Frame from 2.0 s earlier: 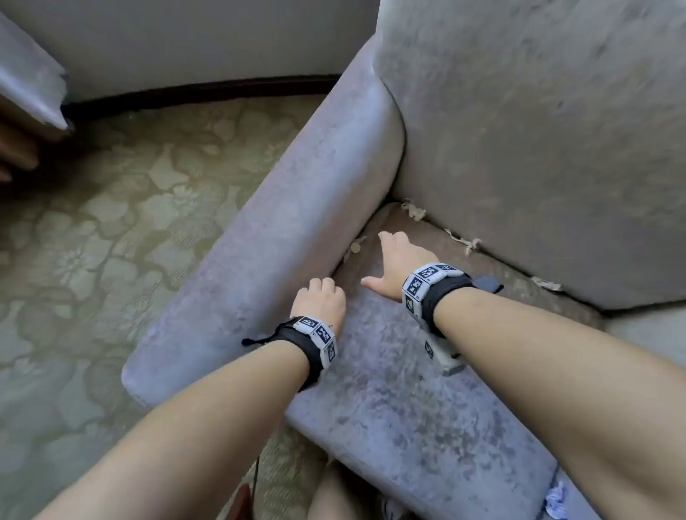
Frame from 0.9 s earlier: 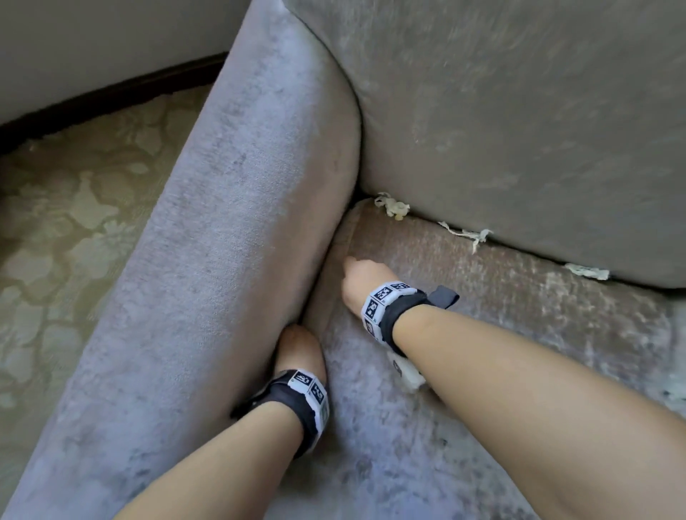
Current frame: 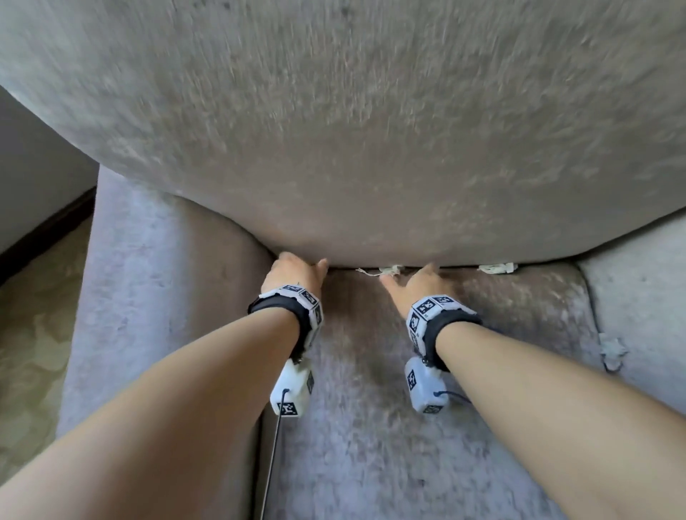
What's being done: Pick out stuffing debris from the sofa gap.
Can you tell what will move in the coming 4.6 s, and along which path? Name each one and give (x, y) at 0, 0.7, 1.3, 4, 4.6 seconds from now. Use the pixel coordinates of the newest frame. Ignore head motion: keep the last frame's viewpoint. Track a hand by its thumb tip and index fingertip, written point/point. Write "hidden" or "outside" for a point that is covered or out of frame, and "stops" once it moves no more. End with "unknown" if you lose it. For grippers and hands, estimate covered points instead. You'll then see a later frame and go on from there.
crumpled white stuffing scrap: (612, 351) (612, 351) (612, 351) (629, 445) hidden
left hand: (326, 259)/(294, 268) (321, 269)/(318, 288) (445, 290)/(420, 313) (681, 465)/(627, 448) (608, 425)/(602, 430)
right hand: (381, 273)/(421, 280) (393, 268)/(398, 275) (516, 316)/(506, 330) outside outside

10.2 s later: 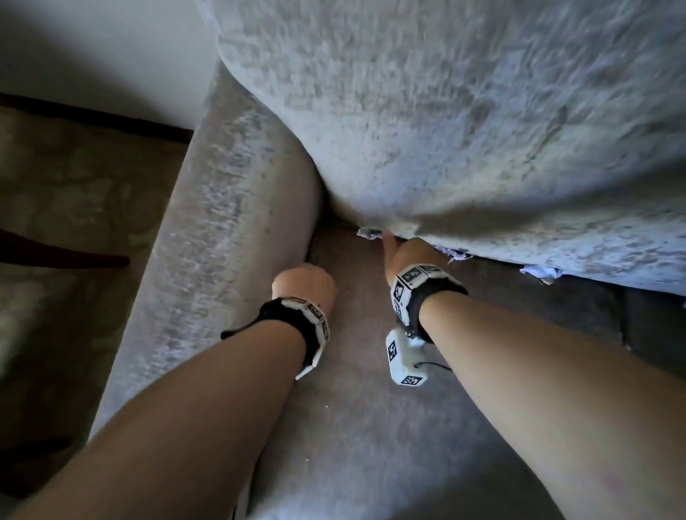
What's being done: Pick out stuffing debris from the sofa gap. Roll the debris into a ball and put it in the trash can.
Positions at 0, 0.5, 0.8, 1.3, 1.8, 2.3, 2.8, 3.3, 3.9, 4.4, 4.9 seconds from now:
left hand: (323, 279)/(314, 281) (324, 286)/(315, 279) (324, 277)/(318, 265) (319, 298)/(313, 303) (439, 355)/(422, 354) (541, 386)/(497, 397) outside outside outside outside outside
right hand: (383, 231)/(397, 258) (362, 229)/(378, 229) (383, 238)/(401, 240) (434, 268)/(426, 288) (575, 345)/(574, 378) (637, 402)/(621, 439) outside outside outside outside outside

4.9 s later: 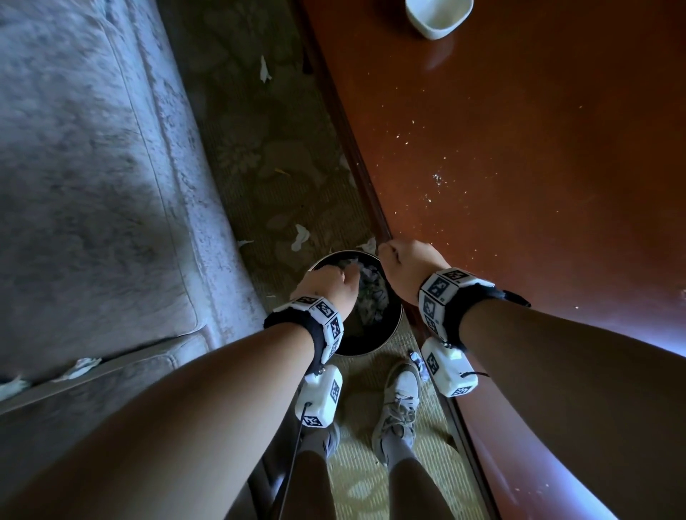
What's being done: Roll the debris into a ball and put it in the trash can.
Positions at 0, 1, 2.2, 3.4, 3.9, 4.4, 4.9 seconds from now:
ball of white stuffing debris: (356, 277) (381, 265) (357, 274) hidden hidden (345, 271) (353, 292)
left hand: (351, 263)/(341, 292) (377, 264)/(372, 265) (324, 254)/(335, 253) (351, 297)/(351, 301) (350, 288)/(353, 282) (349, 273)/(344, 285) (347, 281)/(333, 299)
right hand: (382, 241)/(394, 269) (364, 278)/(375, 268) (347, 283)/(359, 259) (325, 327)/(335, 269) (329, 320)/(334, 273) (324, 301)/(335, 268) (330, 303)/(339, 277)

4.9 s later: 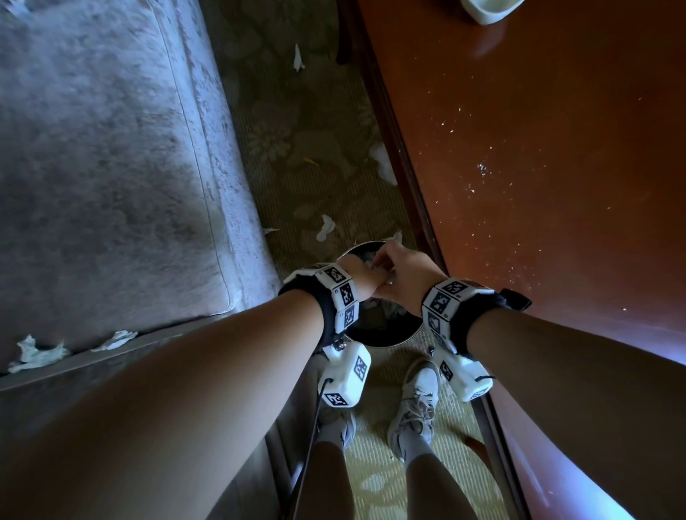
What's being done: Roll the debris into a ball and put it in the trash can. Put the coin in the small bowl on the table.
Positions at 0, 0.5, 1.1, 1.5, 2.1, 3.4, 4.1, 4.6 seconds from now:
left hand: (383, 268)/(368, 287) (386, 280)/(369, 286) (380, 277)/(372, 284) (378, 271)/(373, 280) (377, 268)/(379, 276) (392, 124)/(387, 129) outside outside
right hand: (367, 290)/(376, 264) (395, 259)/(395, 261) (380, 275)/(379, 268) (381, 270)/(384, 271) (382, 266)/(384, 275) (419, 115)/(419, 124) (500, 5)/(507, 14) outside

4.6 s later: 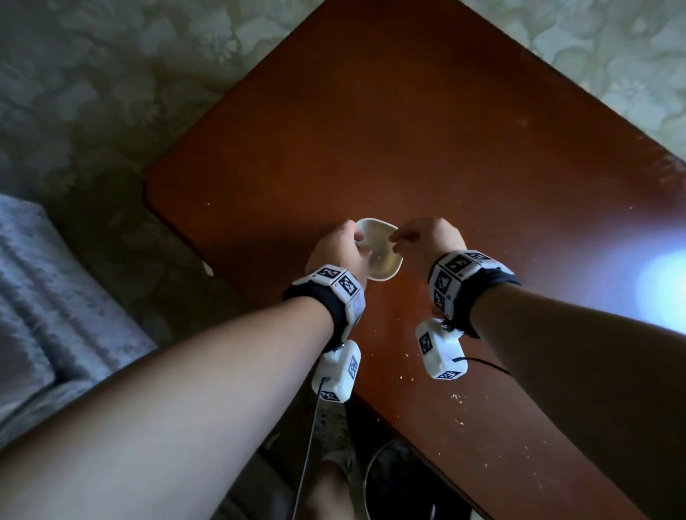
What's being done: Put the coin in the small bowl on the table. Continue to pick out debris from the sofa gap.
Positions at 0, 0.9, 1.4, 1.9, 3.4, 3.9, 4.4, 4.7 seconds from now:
silver coin: (359, 236) (388, 329) hidden hidden hidden hidden hidden hidden
left hand: (362, 244)/(362, 237) (280, 487)/(274, 461) outside outside outside outside outside outside
right hand: (396, 244)/(389, 242) (308, 426)/(307, 422) outside outside outside outside outside outside

